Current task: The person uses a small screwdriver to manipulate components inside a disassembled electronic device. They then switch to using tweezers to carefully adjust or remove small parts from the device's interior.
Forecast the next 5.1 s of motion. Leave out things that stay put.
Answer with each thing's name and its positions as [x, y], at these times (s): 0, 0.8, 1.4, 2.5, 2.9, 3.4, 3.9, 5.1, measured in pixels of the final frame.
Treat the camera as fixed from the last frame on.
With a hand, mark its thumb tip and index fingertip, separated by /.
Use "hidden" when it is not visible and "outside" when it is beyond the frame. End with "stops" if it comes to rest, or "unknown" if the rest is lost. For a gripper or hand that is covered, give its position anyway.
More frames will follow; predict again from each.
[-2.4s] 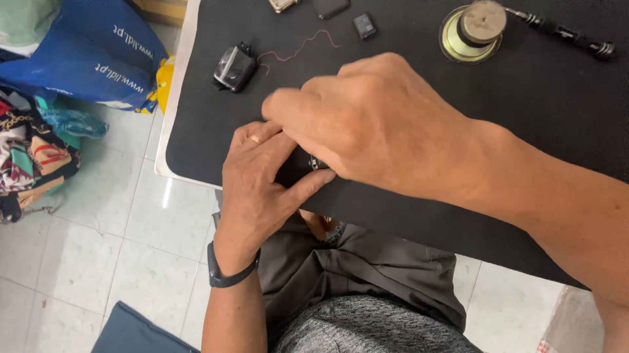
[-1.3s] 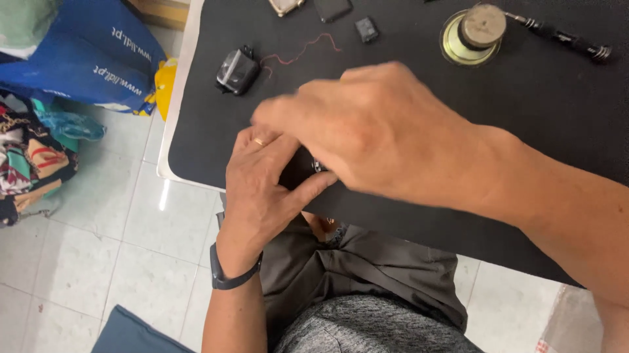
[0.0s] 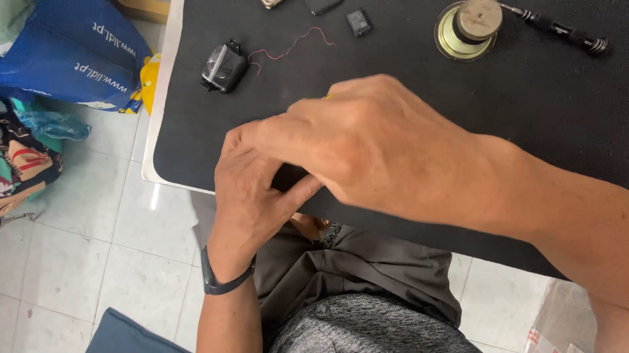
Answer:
right hand: [314, 124]/[247, 133] [288, 116]/[271, 128] [301, 118]/[257, 128] [283, 114]/[276, 123] [301, 130]/[250, 133] [318, 143]/[245, 150] [292, 112]/[281, 127] [290, 115]/[272, 126]

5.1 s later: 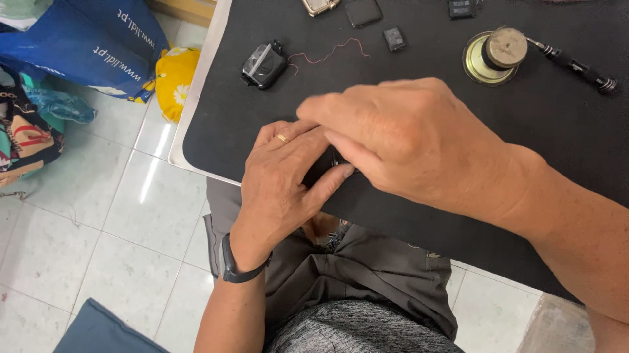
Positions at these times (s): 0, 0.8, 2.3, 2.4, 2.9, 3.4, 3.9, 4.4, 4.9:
opened black smartwatch body: [337, 158] hidden [346, 162] [342, 162] [343, 164] [340, 167] [354, 154] [354, 147] [359, 151]
gold precision screwdriver: hidden [370, 94] hidden hidden hidden hidden hidden [432, 84] [420, 87]
left hand: [352, 162]/[336, 143] [338, 155]/[320, 158] [360, 176]/[340, 148] [362, 174]/[343, 125] [366, 182]/[347, 131] [367, 182]/[343, 136] [349, 178]/[348, 138] [359, 173]/[350, 122] [357, 173]/[353, 129]
right hand: [332, 113]/[316, 121] [328, 101]/[295, 121] [325, 121]/[303, 108] [345, 125]/[295, 126] [330, 118]/[316, 113] [344, 139]/[288, 129] [340, 103]/[314, 98] [431, 62]/[437, 36] [415, 76]/[419, 45]

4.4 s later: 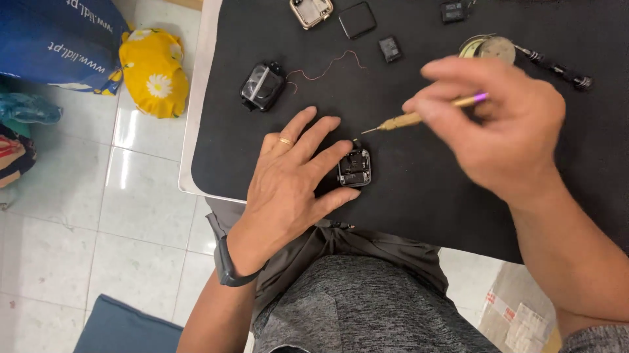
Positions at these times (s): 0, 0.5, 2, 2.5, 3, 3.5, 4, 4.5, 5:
opened black smartwatch body: [354, 167] [357, 165] [365, 166] [358, 174] [351, 182] stops
gold precision screwdriver: [425, 115] [411, 108] hidden hidden [423, 160] [418, 188] [405, 197] [407, 193] [410, 194]
left hand: [359, 189]/[348, 144] [356, 184]/[350, 146] [381, 185]/[348, 154] [358, 193]/[351, 135] [367, 194]/[349, 158] [353, 193]/[357, 165] [353, 191]/[354, 165] stops
right hand: [423, 93]/[429, 72] [407, 97]/[410, 68] [463, 119]/[429, 124] [434, 148]/[412, 124] [423, 126]/[410, 120] [435, 157]/[425, 150] [432, 164]/[407, 178] [402, 187]/[387, 198] [408, 185]/[390, 200]

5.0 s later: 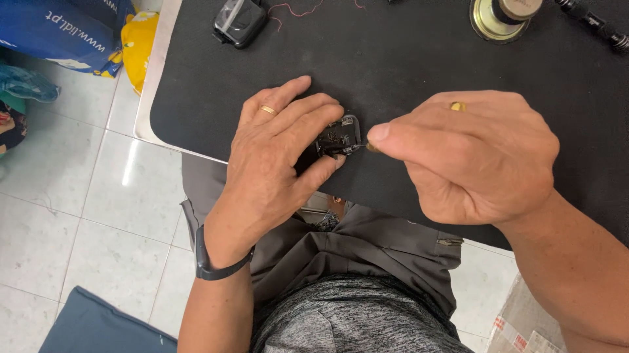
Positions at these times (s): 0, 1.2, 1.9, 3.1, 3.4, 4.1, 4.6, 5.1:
gold precision screwdriver: [408, 130] [408, 130] [405, 128] [417, 128] [412, 127] [419, 126] stops
right hand: [406, 119]/[381, 137] [391, 122]/[370, 137] [390, 118]/[367, 130] [404, 112]/[372, 125] [395, 115]/[368, 126] [402, 108]/[378, 123] [399, 110]/[375, 125] [398, 114]/[373, 124]

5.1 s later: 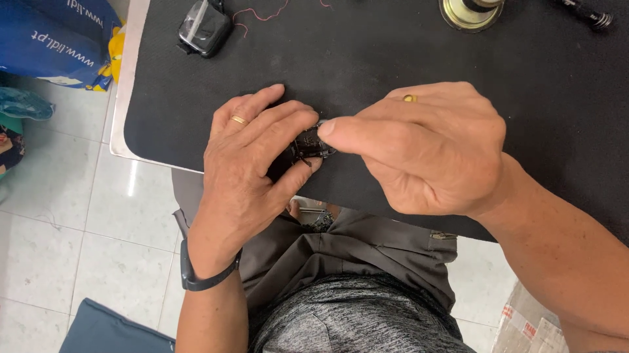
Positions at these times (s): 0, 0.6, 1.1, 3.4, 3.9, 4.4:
gold precision screwdriver: [369, 126] [363, 142] [388, 124] [431, 133] stops
left hand: [315, 154]/[311, 117] [316, 153]/[317, 123] [311, 142]/[311, 130] [314, 157]/[305, 126] [313, 156]/[300, 131] [313, 156]/[300, 130]
right hand: [355, 116]/[330, 127] [373, 96]/[340, 108] [428, 74]/[382, 78] [419, 7]/outside [386, 183]/[382, 185] [373, 177]/[370, 172]

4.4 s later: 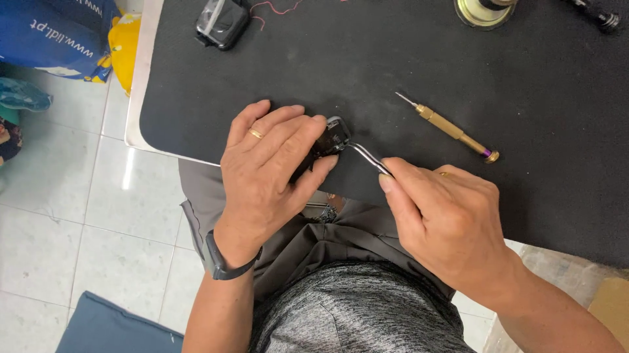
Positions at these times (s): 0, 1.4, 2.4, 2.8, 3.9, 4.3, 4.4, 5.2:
opened black smartwatch body: [331, 136] [333, 134] [339, 134] [343, 134] [341, 127] [341, 122] stops
curved metal tweezers: [380, 168] [379, 165] [397, 171] [447, 160] [426, 150] [401, 152] [400, 153] [396, 141]
left hand: [335, 149]/[324, 123] [337, 146]/[320, 122] [338, 148]/[332, 119] [339, 161]/[342, 103] [346, 129]/[328, 104] [346, 123]/[327, 99] [345, 125]/[326, 99] [348, 132]/[335, 93]
right hand: [392, 170]/[389, 166] [395, 164]/[392, 182] [409, 171]/[406, 184] [462, 173]/[439, 175] [433, 162]/[424, 150] [411, 160]/[401, 146] [407, 161]/[401, 144] [401, 151]/[392, 162]

